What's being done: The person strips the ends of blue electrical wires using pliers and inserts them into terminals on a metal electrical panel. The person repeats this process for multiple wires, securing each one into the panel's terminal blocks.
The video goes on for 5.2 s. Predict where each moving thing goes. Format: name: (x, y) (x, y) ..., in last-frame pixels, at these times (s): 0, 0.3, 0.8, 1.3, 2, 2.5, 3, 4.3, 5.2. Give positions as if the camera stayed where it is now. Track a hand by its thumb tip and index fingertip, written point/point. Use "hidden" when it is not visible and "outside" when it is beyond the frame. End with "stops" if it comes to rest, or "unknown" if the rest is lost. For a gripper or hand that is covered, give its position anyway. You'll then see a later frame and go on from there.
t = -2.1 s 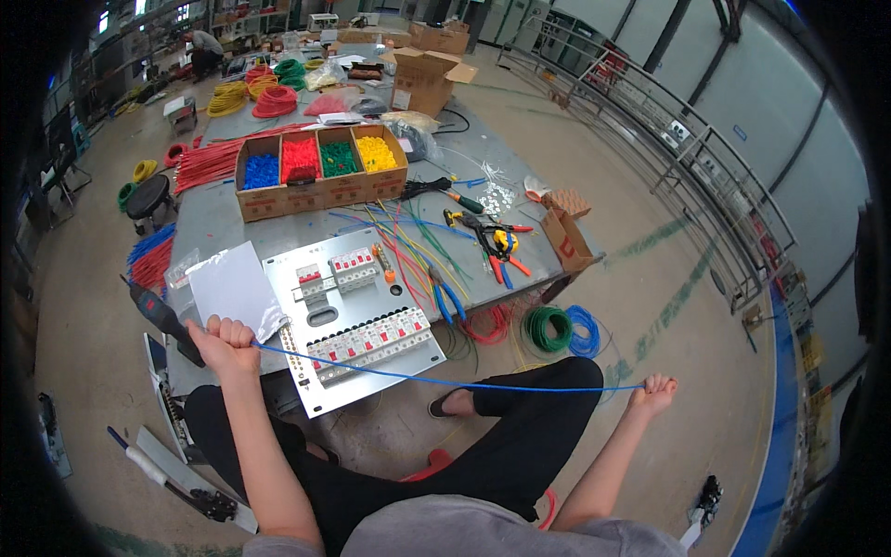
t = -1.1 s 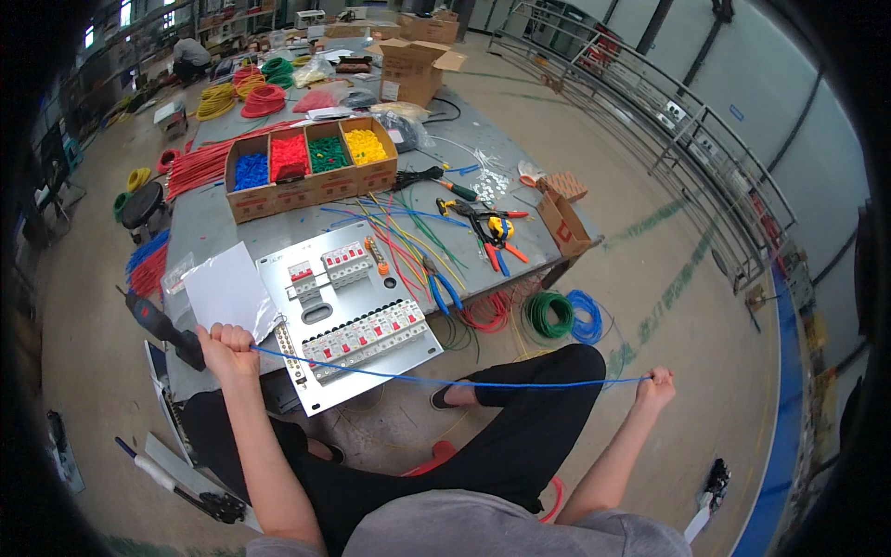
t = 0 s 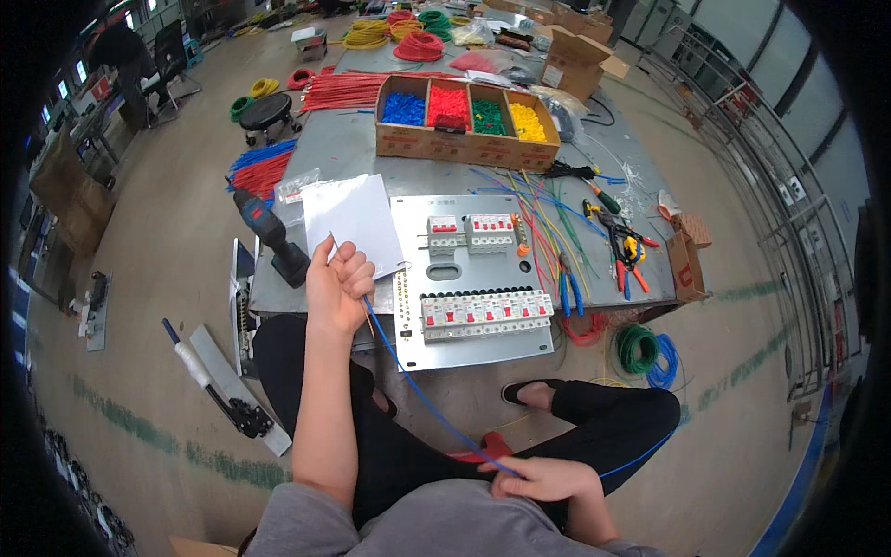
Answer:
long blue wire: (466, 440) (495, 391) (548, 381) (570, 378) (584, 410) (597, 408) (594, 415) (590, 408) (593, 403)
left hand: (333, 234)/(340, 258) (353, 250)/(356, 270) (442, 285)/(466, 293) (545, 386)/(532, 411) (557, 424)/(542, 442) (561, 420)/(545, 438) (560, 425)/(545, 441) (556, 420)/(546, 432) (553, 413)/(541, 424)
right hand: (500, 481)/(485, 476) (577, 413)/(587, 411) (556, 397)/(550, 397) (586, 362)/(581, 356) (662, 352)/(653, 350) (682, 358)/(676, 354) (683, 360)/(678, 349) (664, 370)/(660, 360) (694, 376)/(662, 375)

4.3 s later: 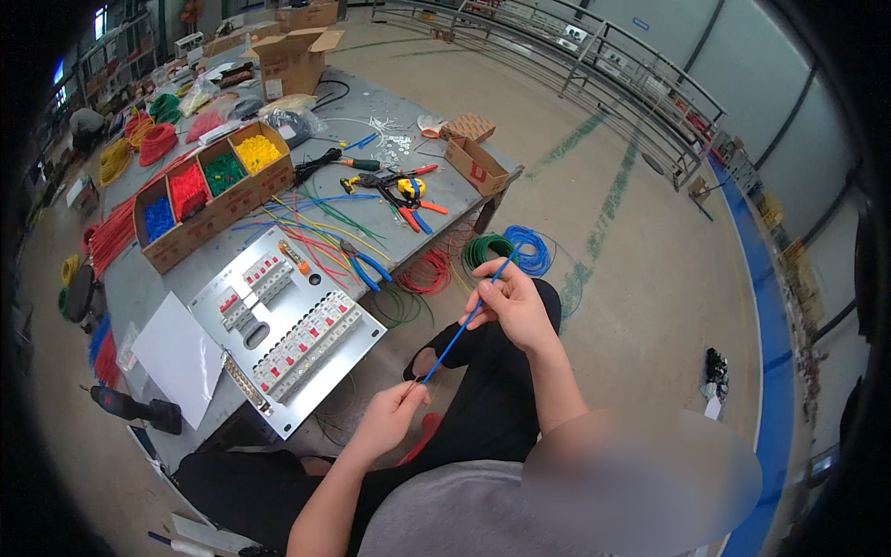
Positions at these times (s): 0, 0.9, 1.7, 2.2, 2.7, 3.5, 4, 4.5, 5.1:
long blue wire: (441, 359) (439, 354) (434, 354) (422, 354) (429, 346) (437, 347) (445, 356) (442, 357) (447, 363)
left hand: (423, 389)/(428, 403) (414, 387)/(416, 400) (410, 389)/(413, 408) (402, 378)/(398, 405) (406, 378)/(407, 395) (413, 388)/(413, 402) (418, 395)/(413, 403) stops
right hand: (482, 280)/(474, 272) (520, 261)/(487, 283) (493, 276)/(482, 271) (468, 300)/(460, 301) (410, 359)/(408, 353) (429, 338)/(427, 328) (480, 299)/(470, 296) (456, 325)/(451, 313) (488, 306)/(467, 328)

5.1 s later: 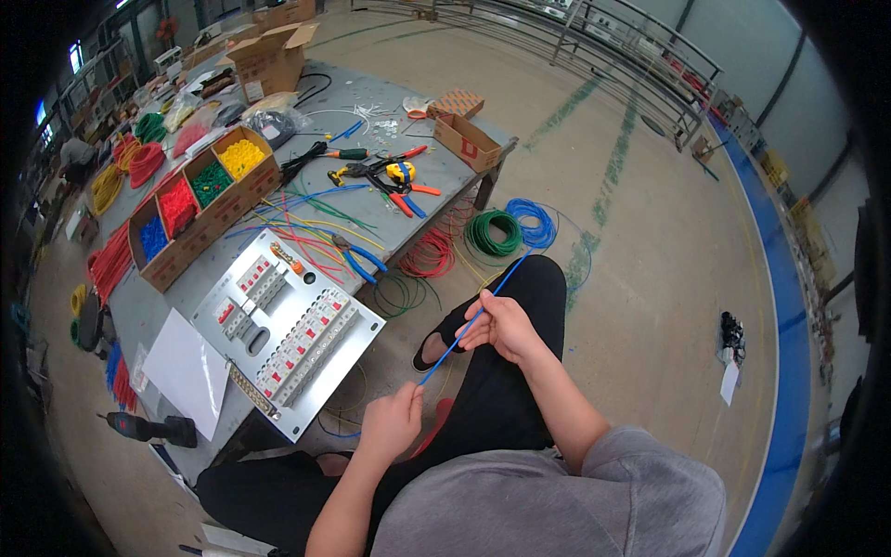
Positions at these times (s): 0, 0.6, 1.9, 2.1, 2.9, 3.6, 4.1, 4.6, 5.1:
long blue wire: (448, 352) (442, 349) (434, 343) (436, 349) (434, 329) (446, 320) (443, 326) (451, 321) (479, 315)
left hand: (421, 393)/(414, 398) (417, 389)/(418, 399) (413, 384)/(410, 393) (417, 387)/(413, 394) (408, 378)/(411, 389) (412, 378)/(407, 391) (409, 383)/(407, 393) (417, 385)/(415, 393) (422, 393)/(413, 403)
right hand: (486, 289)/(467, 314) (458, 301)/(451, 302) (443, 316)/(433, 321) (450, 313)/(440, 320) (412, 362)/(408, 343) (428, 331)/(426, 320) (426, 341)/(425, 325) (443, 324)/(442, 310) (528, 247)/(530, 230)

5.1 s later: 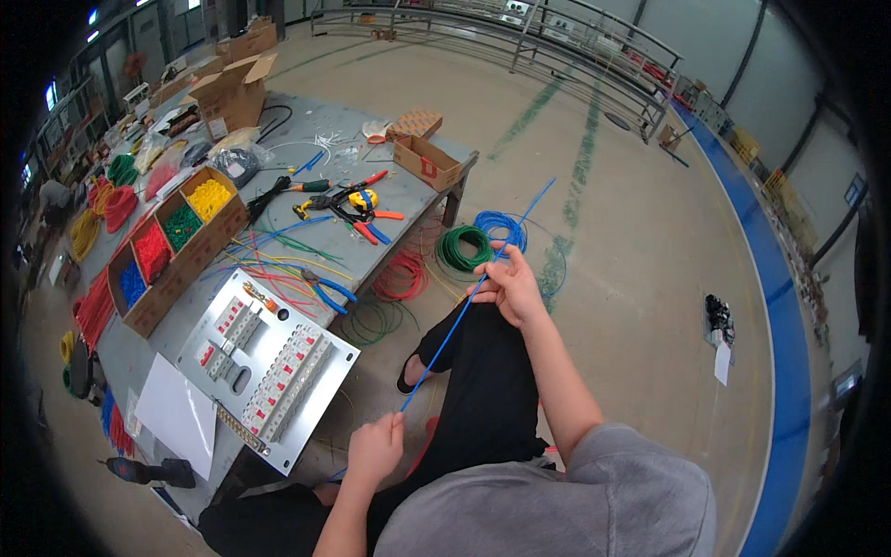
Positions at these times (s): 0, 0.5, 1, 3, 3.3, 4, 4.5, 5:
long blue wire: (448, 336) (458, 343) (476, 344) (413, 364) (413, 364) (408, 359) (411, 352) (412, 351)
left hand: (402, 417)/(396, 428) (410, 419)/(398, 433) (415, 423)/(403, 435) (396, 411)/(393, 420) (395, 409)/(392, 417) (388, 403)/(389, 416) stops
right hand: (491, 263)/(492, 245) (522, 238)/(531, 214) (565, 220)/(572, 198) (410, 341)/(400, 368) (409, 346)/(399, 364) (405, 350)/(401, 338) (411, 334)/(411, 318) (399, 357)/(405, 329)

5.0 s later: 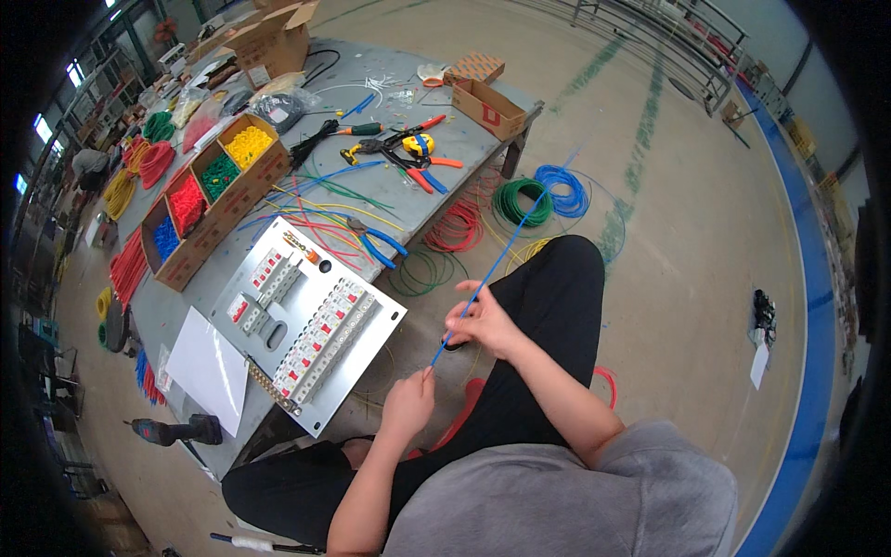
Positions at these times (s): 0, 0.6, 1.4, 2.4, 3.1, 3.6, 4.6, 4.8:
long blue wire: (464, 313) (460, 313) (486, 297) (464, 271) (392, 259) (350, 277) (327, 304) (328, 305)
left hand: (432, 370)/(429, 384) (433, 370)/(427, 387) (432, 380)/(421, 393) (418, 360)/(412, 368) (380, 330)/(384, 339) (195, 317)/(226, 339) (201, 333)/(235, 340) (221, 322)/(243, 339)
right hand: (449, 320)/(457, 288) (443, 321)/(453, 285) (543, 195)/(546, 178) (505, 183)/(483, 195) (393, 199)/(393, 207) (356, 281)/(365, 277) (345, 304)/(345, 297) (346, 302)/(347, 296)

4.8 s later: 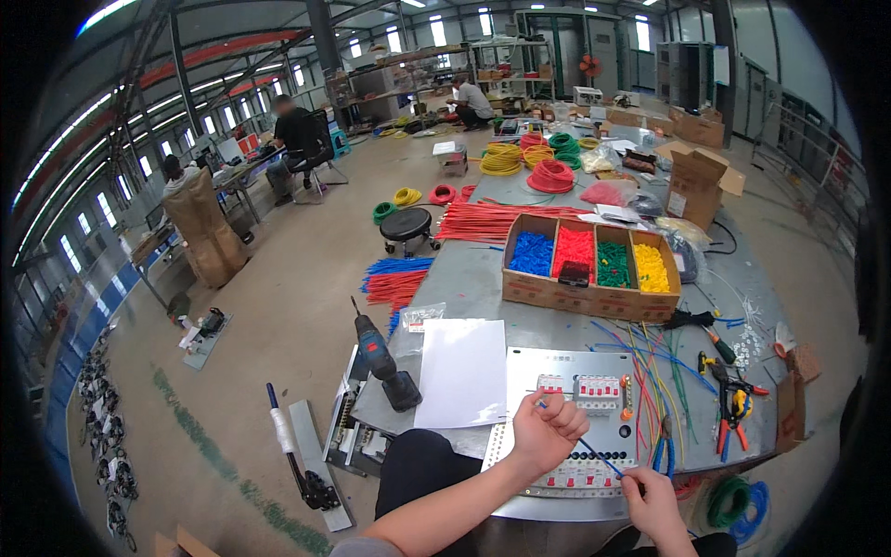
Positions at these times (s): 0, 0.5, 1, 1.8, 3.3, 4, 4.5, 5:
long blue wire: (620, 473) (615, 475) (625, 471) (624, 473) (644, 478) (647, 449) (636, 467) (638, 474)
left hand: (545, 389)/(544, 419) (571, 412)/(566, 439) (563, 406)/(575, 435) (546, 401)/(553, 440) (598, 468)/(606, 457) (562, 438)/(557, 438) (542, 447)/(537, 447) (561, 455)/(557, 455)
right hand: (624, 481)/(626, 476) (618, 480)/(619, 478) (626, 474)/(625, 475) (613, 475)/(611, 470) (619, 475)/(620, 470) (672, 454)/(676, 452) (671, 459)/(676, 461) (659, 405)/(663, 404)

